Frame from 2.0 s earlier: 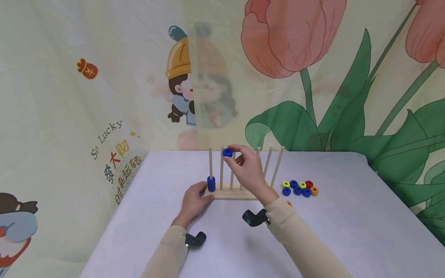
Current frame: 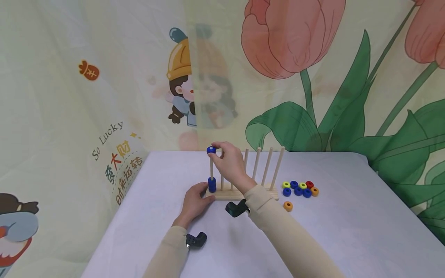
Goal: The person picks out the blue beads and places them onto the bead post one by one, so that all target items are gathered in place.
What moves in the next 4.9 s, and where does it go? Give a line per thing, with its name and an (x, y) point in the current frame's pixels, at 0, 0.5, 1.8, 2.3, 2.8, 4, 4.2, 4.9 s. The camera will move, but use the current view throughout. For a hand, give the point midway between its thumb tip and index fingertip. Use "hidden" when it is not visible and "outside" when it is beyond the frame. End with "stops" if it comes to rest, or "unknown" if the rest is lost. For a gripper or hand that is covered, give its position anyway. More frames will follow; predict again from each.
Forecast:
blue bead: (211, 151) (212, 176) stops
blue bead: (286, 192) (286, 192) (286, 192) (286, 192) (287, 191) (285, 191) (287, 190) (279, 187)
right hand: (209, 149) (213, 150) (267, 187) (295, 184) (291, 190) (285, 192) (286, 190) (277, 187)

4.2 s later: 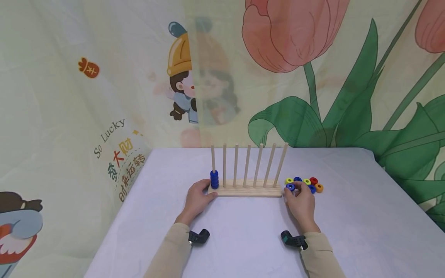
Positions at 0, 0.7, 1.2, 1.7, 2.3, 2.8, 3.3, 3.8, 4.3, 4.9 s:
blue bead: (290, 188) (282, 185) (264, 190) (253, 192) (242, 170) (230, 150) (216, 144) (212, 142) (213, 145) (213, 159)
right hand: (290, 187) (280, 184) (262, 191) (250, 192) (239, 170) (226, 151) (213, 142) (209, 141) (209, 144) (210, 145)

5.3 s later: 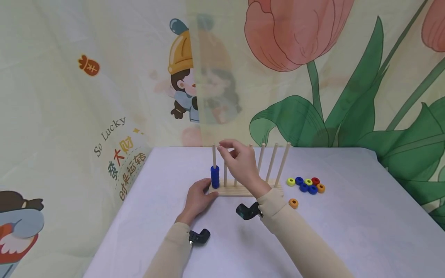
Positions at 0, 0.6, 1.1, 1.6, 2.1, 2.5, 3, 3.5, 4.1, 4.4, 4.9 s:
blue bead: (313, 189) (313, 189) (313, 189) (313, 189) (313, 189) (314, 189) (312, 192) (310, 194) (311, 189) (311, 185) (304, 183)
right hand: (218, 147) (243, 178) (267, 187) (290, 185) (315, 186) (314, 189) (311, 190) (309, 193) (310, 189) (310, 184) (304, 183)

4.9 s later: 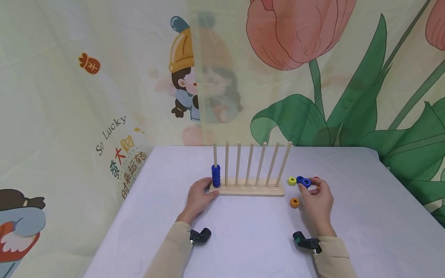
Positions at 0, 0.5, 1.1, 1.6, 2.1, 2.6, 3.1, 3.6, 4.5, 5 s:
blue bead: (306, 182) (291, 182) (266, 192) (262, 189) (255, 179) (246, 162) (230, 144) (218, 138) (215, 145) (215, 164)
right hand: (305, 182) (290, 182) (264, 193) (259, 191) (253, 180) (243, 162) (228, 145) (217, 139) (213, 145) (213, 146)

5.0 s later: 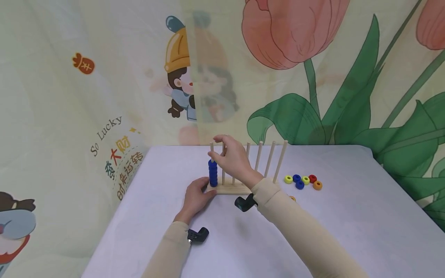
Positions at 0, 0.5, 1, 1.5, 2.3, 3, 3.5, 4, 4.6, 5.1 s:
blue bead: (300, 185) (300, 185) (300, 185) (300, 185) (299, 185) (299, 185) (294, 186) (293, 187) (293, 181) (271, 185)
right hand: (210, 146) (227, 174) (248, 191) (273, 182) (301, 181) (299, 184) (295, 187) (294, 188) (292, 179) (269, 184)

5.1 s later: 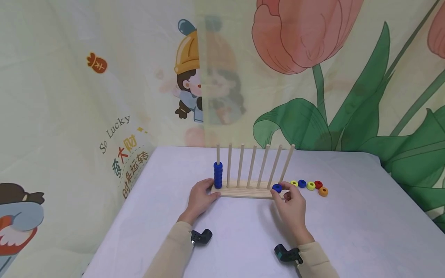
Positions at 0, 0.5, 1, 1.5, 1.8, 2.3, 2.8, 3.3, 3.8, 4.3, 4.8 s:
blue bead: (277, 188) (260, 191) (242, 176) (232, 162) (225, 151) (222, 141) (219, 143) (217, 152) (217, 161) stops
right hand: (275, 188) (257, 191) (239, 176) (229, 162) (222, 151) (219, 140) (216, 142) (216, 145) (234, 148) (262, 174) (285, 185)

